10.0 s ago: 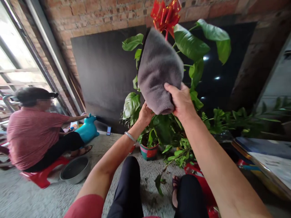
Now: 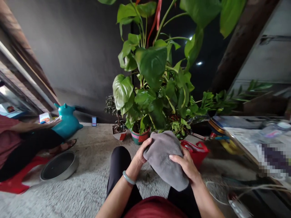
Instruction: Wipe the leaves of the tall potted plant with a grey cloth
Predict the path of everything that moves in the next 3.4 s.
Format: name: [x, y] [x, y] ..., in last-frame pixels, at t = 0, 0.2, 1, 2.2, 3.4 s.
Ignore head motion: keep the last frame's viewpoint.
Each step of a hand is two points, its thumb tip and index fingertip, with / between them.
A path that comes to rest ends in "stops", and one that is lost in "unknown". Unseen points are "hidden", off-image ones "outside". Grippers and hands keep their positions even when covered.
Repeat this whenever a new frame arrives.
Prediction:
grey cloth: [166, 158] [170, 157] [177, 136] [176, 155] [198, 160]
left hand: [153, 140]/[154, 140] [165, 142]/[161, 142] [162, 141]/[158, 141] unknown
right hand: [169, 153]/[169, 147] [177, 150]/[173, 146] [183, 125]/[182, 126] [186, 153]/[183, 146] [202, 156]/[199, 151]

